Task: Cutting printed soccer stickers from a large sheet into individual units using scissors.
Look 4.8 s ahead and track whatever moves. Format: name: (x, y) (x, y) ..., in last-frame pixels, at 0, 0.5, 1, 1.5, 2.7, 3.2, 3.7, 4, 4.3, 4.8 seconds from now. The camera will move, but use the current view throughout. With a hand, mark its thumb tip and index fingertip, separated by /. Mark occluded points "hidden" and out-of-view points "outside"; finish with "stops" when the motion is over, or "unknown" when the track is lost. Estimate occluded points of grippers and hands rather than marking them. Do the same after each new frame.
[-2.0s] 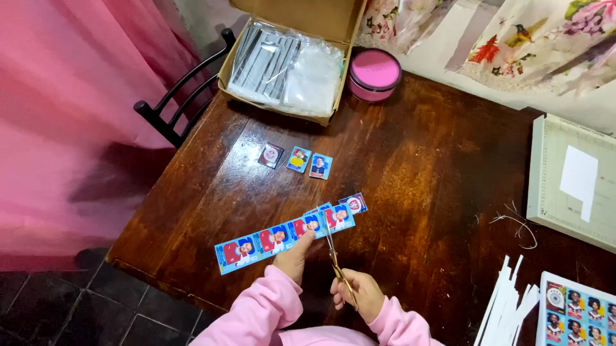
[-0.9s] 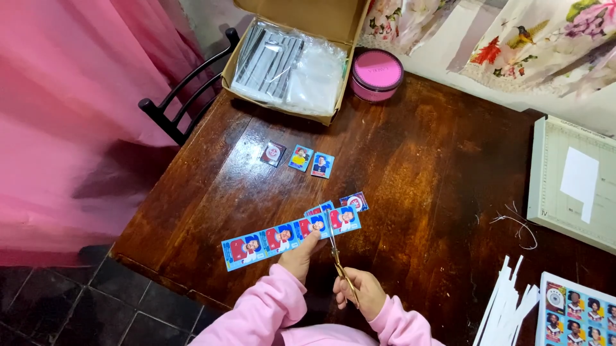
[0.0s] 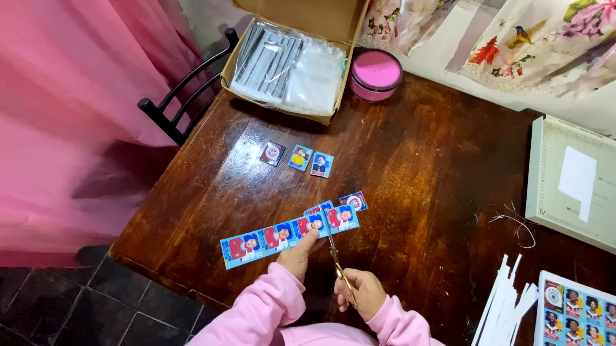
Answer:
gold-handled scissors: (334, 254) (329, 254) (324, 246) (360, 209) (329, 257) stops
strip of red-shirt player stickers: (290, 235) (285, 234) (269, 237) (299, 239) (304, 232) stops
left hand: (313, 232)/(318, 228) (308, 233)/(312, 231) (299, 231)/(302, 231) (299, 244)/(307, 241) (302, 235)/(309, 230) stops
right hand: (338, 281)/(339, 292) (329, 280)/(332, 289) (321, 270)/(322, 278) (350, 235)/(350, 238) (337, 282)/(330, 291) (338, 281)/(330, 292) (334, 282)/(332, 295) stops

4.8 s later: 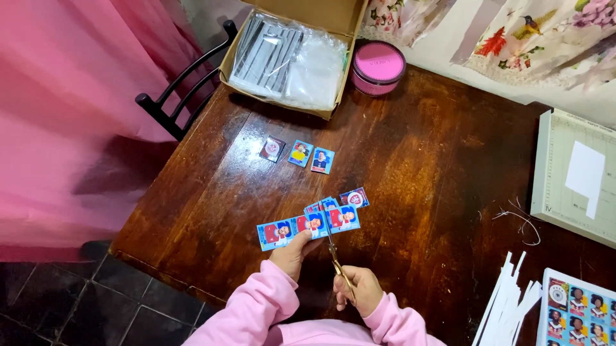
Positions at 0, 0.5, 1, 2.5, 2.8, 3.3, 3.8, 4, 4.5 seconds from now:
strip of red-shirt player stickers: (308, 227) (305, 226) (303, 222) (289, 231) stops
right hand: (336, 278)/(339, 290) (332, 274)/(334, 287) (327, 265)/(331, 278) (338, 287)/(342, 290) (345, 292)/(341, 289) (337, 290)/(340, 289) (333, 284)/(342, 289) (334, 286)/(343, 289) (336, 290)/(343, 288)

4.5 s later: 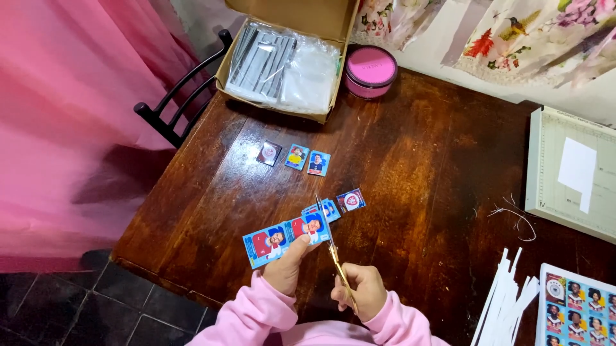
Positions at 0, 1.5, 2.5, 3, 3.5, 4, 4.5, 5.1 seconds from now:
gold-handled scissors: (333, 249) (334, 249) (462, 200) (399, 219) (360, 237) (330, 258) stops
strip of red-shirt player stickers: (287, 238) (289, 242) (308, 243) (319, 244) (302, 222) (315, 223) (319, 225) (320, 226)
left hand: (304, 238)/(307, 228) (306, 240)/(309, 231) (325, 248)/(328, 240) (336, 250)/(338, 242) (288, 233)/(291, 226) (301, 231)/(305, 224) stops
right hand: (334, 294)/(340, 292) (332, 290)/(341, 292) (429, 221)/(429, 217) (371, 252)/(375, 245) (356, 272)/(356, 268) (336, 295)/(334, 296) stops

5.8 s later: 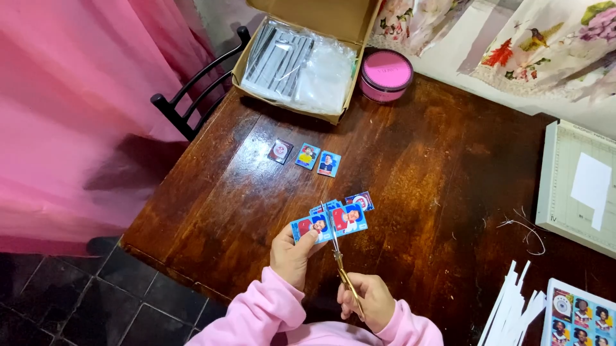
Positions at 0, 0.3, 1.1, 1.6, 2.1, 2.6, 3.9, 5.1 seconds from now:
gold-handled scissors: (338, 257) (338, 255) (329, 252) (367, 262) (405, 262) (409, 264) hidden hidden
strip of red-shirt player stickers: (329, 225) (328, 225) (310, 231) (319, 212) hidden hidden hidden hidden
dark red shield crest sticker: (359, 203) (359, 203) (359, 203) (359, 203) (359, 203) (365, 202) (369, 193) (324, 231)
small stack of red-shirt player stickers: (326, 208) (326, 208) (326, 208) (326, 208) (341, 213) hidden (331, 212) (317, 232)
left hand: (314, 231)/(317, 227) (314, 231)/(317, 226) (309, 248)/(303, 213) (318, 229)/(314, 198) (332, 212)/(328, 192) (348, 212)/(346, 187) (313, 222)/(303, 197) (310, 214)/(339, 229)
right hand: (344, 293)/(343, 301) (341, 292)/(344, 300) (328, 275)/(334, 286) (358, 291)/(361, 300) (403, 292)/(409, 290) (407, 292)/(418, 288) (372, 195)/(381, 187) (326, 229)/(327, 223)

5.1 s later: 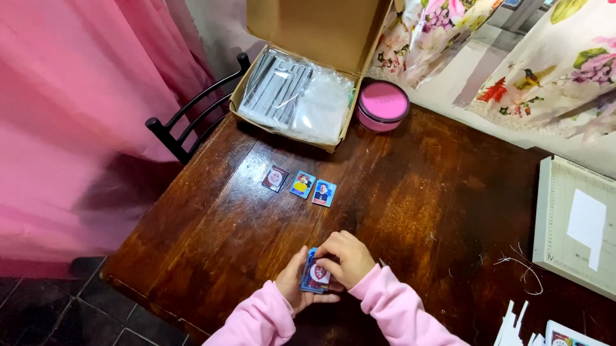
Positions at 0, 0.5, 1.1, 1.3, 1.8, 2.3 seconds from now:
left hand: (304, 247)/(333, 264) (298, 242)/(327, 249) (302, 256)/(323, 257) (304, 254)/(325, 254) (307, 259)/(330, 256) (303, 252)/(329, 256)
right hand: (321, 264)/(322, 258) (313, 298)/(309, 239) (314, 299)/(317, 250) (316, 294)/(321, 261) stops

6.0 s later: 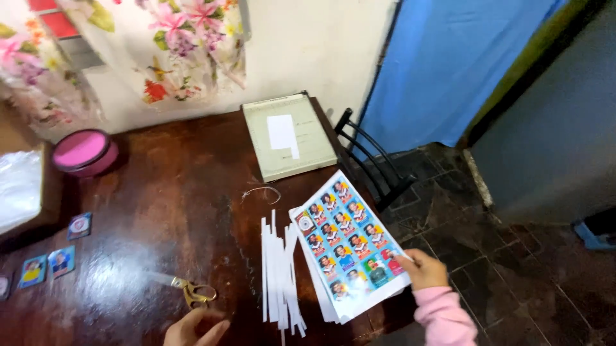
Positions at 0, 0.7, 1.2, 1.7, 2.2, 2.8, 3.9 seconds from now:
gold-handled scissors: (182, 284) (182, 284) (224, 264) (230, 262) (233, 220) (256, 310) (251, 308)
sheet of white-shirt player stickers: (348, 245) (38, 286) (83, 286) (120, 286) (133, 263) (154, 256) (144, 262)
left hand: (226, 322)/(218, 318) (118, 318)/(120, 313) unknown
right hand: (397, 257)/(399, 255) (256, 268)/(263, 259) (256, 281)/(257, 269) (255, 277)/(252, 283) (241, 257)/(250, 249) outside/(282, 337) outside/(282, 339)

